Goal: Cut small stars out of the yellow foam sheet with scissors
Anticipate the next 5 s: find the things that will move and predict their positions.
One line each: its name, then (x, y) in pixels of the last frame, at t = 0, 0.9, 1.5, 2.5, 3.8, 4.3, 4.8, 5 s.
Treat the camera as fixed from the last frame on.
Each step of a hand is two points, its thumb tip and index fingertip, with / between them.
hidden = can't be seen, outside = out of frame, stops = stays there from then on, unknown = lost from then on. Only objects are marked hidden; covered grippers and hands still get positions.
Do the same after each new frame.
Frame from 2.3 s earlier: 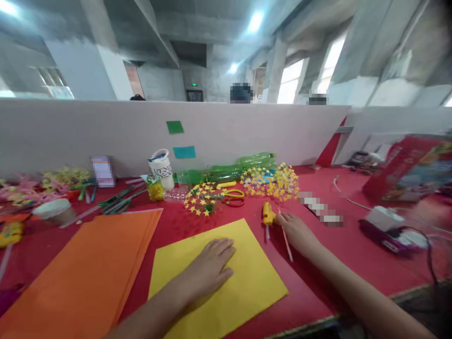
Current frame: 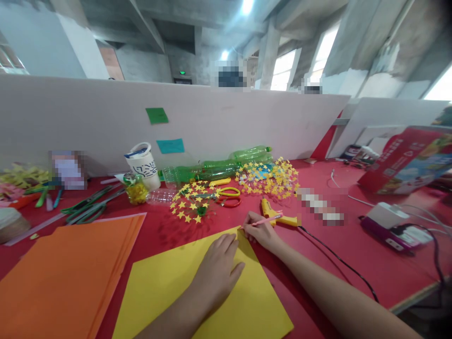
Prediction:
pink pencil: (263, 221) (263, 222) (261, 224) (260, 225) (259, 228) (259, 226) (267, 230) (266, 229)
right hand: (245, 227)/(246, 227) (246, 229)/(249, 230) (245, 230)/(247, 231) (247, 228)/(250, 230) (244, 233)/(246, 233) (244, 230)/(247, 231) (249, 239)/(247, 237) (247, 235)/(249, 235)

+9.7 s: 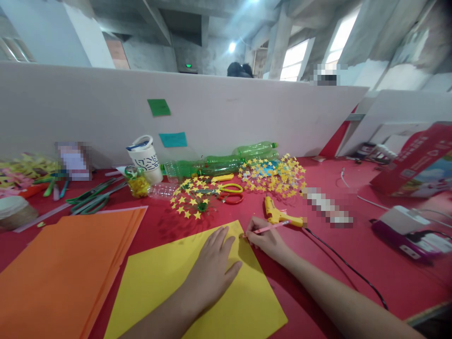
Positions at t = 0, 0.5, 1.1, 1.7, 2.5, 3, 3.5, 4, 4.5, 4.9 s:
pink pencil: (267, 228) (266, 229) (269, 229) (266, 234) (257, 215) (242, 221) (244, 240) (205, 250) (226, 247) (238, 235)
right hand: (247, 234)/(250, 236) (247, 233)/(250, 236) (251, 233)/(254, 236) (246, 238)/(250, 240) (241, 199)/(236, 197) (231, 217)/(221, 206) (227, 224)/(216, 217) (203, 254)/(185, 240) (220, 246)/(205, 238) (231, 230)/(221, 229)

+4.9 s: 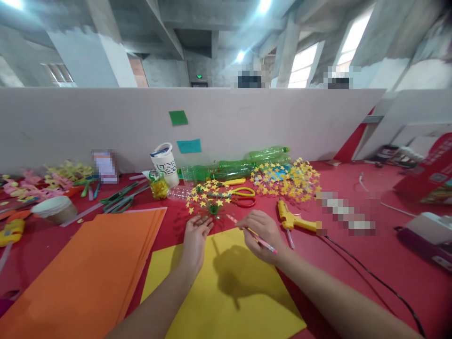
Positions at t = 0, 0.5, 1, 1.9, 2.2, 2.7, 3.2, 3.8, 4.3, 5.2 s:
pink pencil: (254, 234) (264, 221) (262, 214) (253, 203) (250, 207) (249, 213) (271, 210) (273, 234) (283, 240) (280, 239)
yellow foam sheet: (218, 284) (218, 284) (218, 284) (218, 284) (218, 284) (218, 284) (218, 284) (213, 286) (208, 282) (207, 282)
left hand: (209, 227)/(201, 217) (209, 226)/(201, 218) (210, 226)/(201, 218) (210, 226)/(201, 218) (208, 224)/(201, 213) (203, 222)/(198, 212) (212, 225)/(207, 222) (246, 281)/(250, 246) (249, 276)/(253, 253) (248, 276)/(251, 250)
right hand: (247, 230)/(237, 229) (257, 214)/(249, 216) (257, 209)/(248, 206) (246, 199)/(239, 195) (244, 203)/(236, 198) (240, 209)/(234, 204) (256, 200)/(256, 201) (255, 236)/(256, 233) (262, 245)/(264, 246) (262, 246)/(262, 248)

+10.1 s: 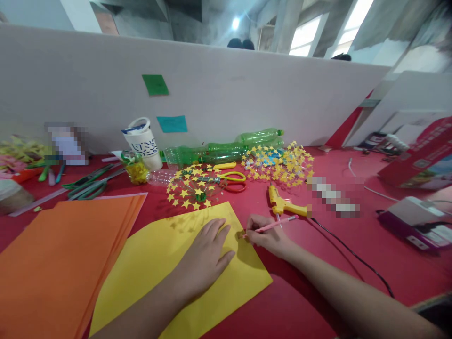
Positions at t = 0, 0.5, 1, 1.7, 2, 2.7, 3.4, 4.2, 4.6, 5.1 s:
pink pencil: (270, 226) (269, 225) (272, 224) (267, 231) (270, 230) (272, 232) (274, 220) (275, 234) (277, 233) (279, 233)
right hand: (248, 234)/(251, 235) (249, 229)/(250, 231) (253, 231)/(254, 233) (246, 234)/(248, 236) (249, 232)/(252, 235) (250, 234)/(253, 237) (253, 220)/(252, 227) (254, 246)/(256, 247) (252, 240)/(256, 243) (260, 243)/(261, 246)

